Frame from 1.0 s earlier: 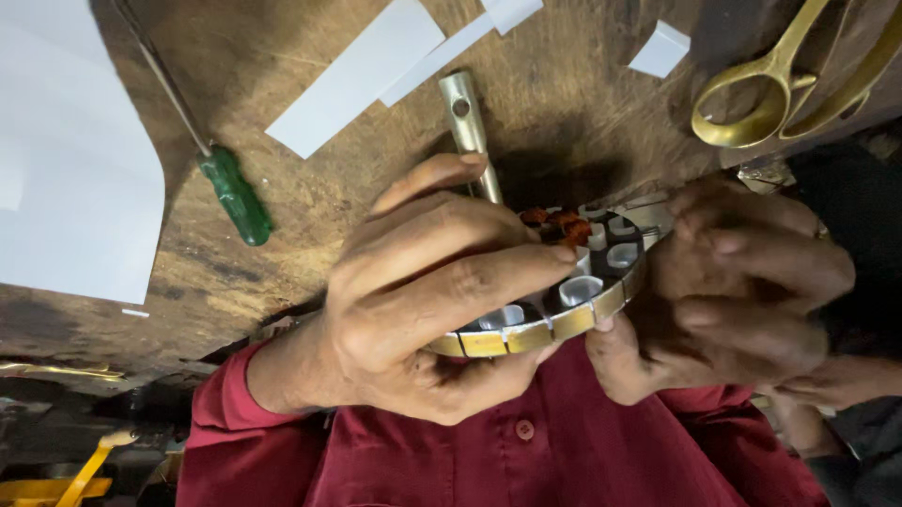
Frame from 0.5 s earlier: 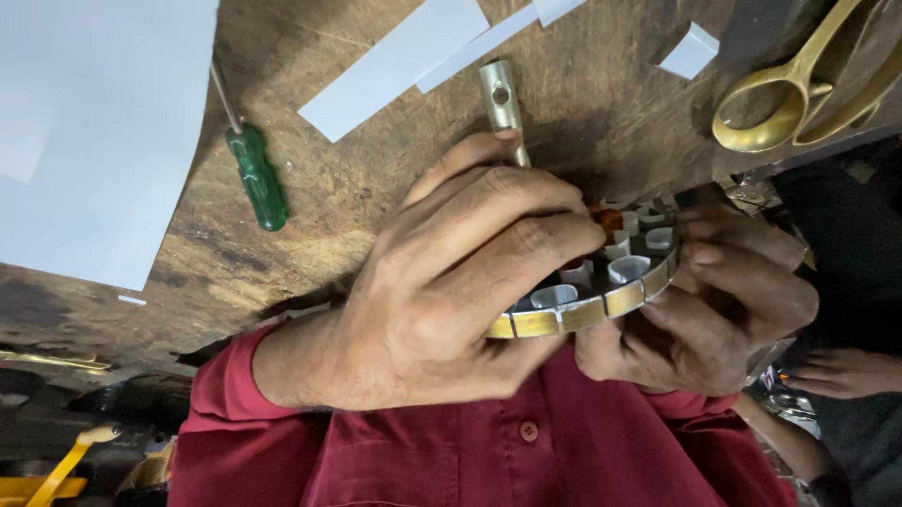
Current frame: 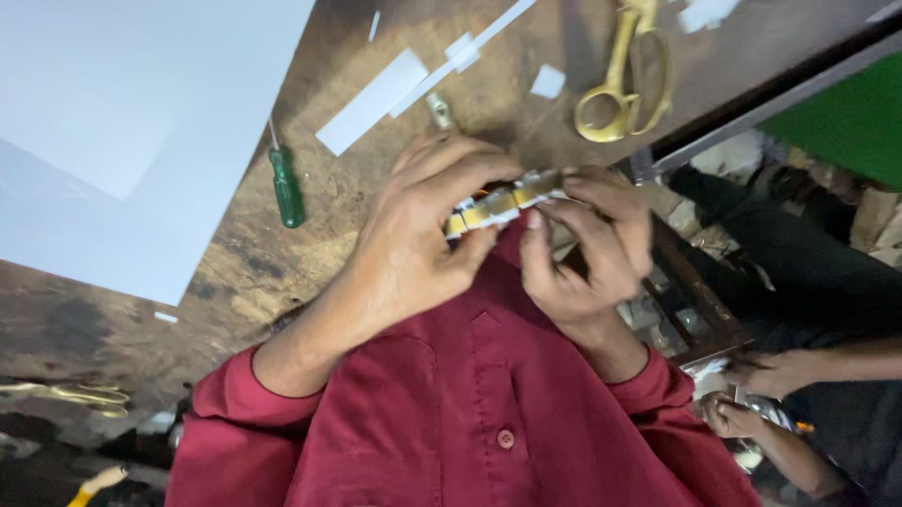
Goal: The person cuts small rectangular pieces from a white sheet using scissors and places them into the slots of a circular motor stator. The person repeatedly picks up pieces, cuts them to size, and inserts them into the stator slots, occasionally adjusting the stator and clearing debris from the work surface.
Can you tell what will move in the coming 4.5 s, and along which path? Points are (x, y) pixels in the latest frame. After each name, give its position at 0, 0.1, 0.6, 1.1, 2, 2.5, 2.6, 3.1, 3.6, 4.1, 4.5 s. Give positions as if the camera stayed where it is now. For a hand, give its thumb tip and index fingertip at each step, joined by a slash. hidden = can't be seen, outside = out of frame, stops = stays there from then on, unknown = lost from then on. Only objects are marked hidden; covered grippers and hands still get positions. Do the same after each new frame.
circular motor stator with shaft: (500, 203) (496, 205) (488, 219) (475, 233) (467, 235) (465, 239) (465, 239) (466, 237) (466, 232) (468, 230) (470, 225)
small white square piece: (548, 82) (548, 82) (548, 82) (548, 82) (559, 166) (557, 175) (548, 179) (495, 129) stops
small white rectangular piece: hidden hidden outside outside outside outside outside outside outside (728, 1) (723, 0)
left hand: (489, 224)/(514, 177) (485, 241)/(513, 194) (490, 252)/(507, 214) (483, 266)/(474, 223) (480, 272)/(473, 235) (479, 270)/(469, 232) (479, 271)/(469, 231) (480, 267)/(469, 231) (484, 260)/(475, 222) (482, 258)/(473, 218) (483, 255)/(475, 212)
right hand: (536, 210)/(552, 203) (536, 222)/(550, 216) (545, 266)/(567, 263) (593, 114)/(606, 84) (572, 207)/(573, 176) (583, 202)/(586, 192) (573, 199)/(576, 189) (723, 90)/(745, 25) (697, 65)/outside (694, 115)/(724, 22) (710, 106)/(748, 6)

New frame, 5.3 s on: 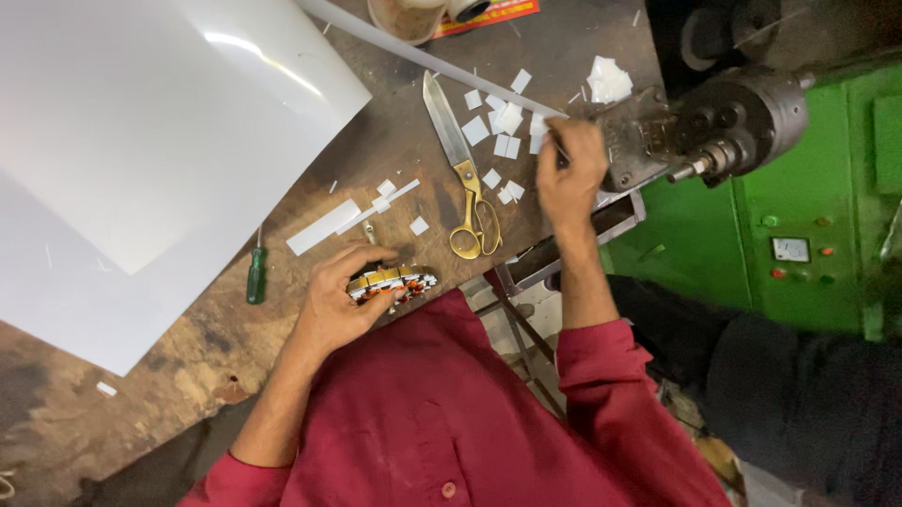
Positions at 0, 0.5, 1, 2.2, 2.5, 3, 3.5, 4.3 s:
large brass-handled scissors: (467, 173) (467, 173) (467, 173) (428, 326) (363, 339) (348, 348) (362, 339) (408, 228)
long white plastic strip: (430, 62) (414, 50) (390, 86) (300, 175) (298, 204) (285, 209) (289, 196) (357, 179)
left hand: (400, 291)/(393, 254) (395, 296)/(379, 254) (362, 292)/(333, 250) (246, 306)/(235, 290) (247, 321)/(239, 306) (235, 329)/(230, 315) (242, 326)/(236, 310) (385, 370)/(384, 360)
right hand: (548, 137)/(547, 123) (521, 109)/(522, 87) (401, 205)/(402, 174) (502, 370)/(484, 349) (410, 374)/(427, 356) (406, 381)/(419, 358) (417, 364)/(430, 357) (420, 357)/(419, 346)

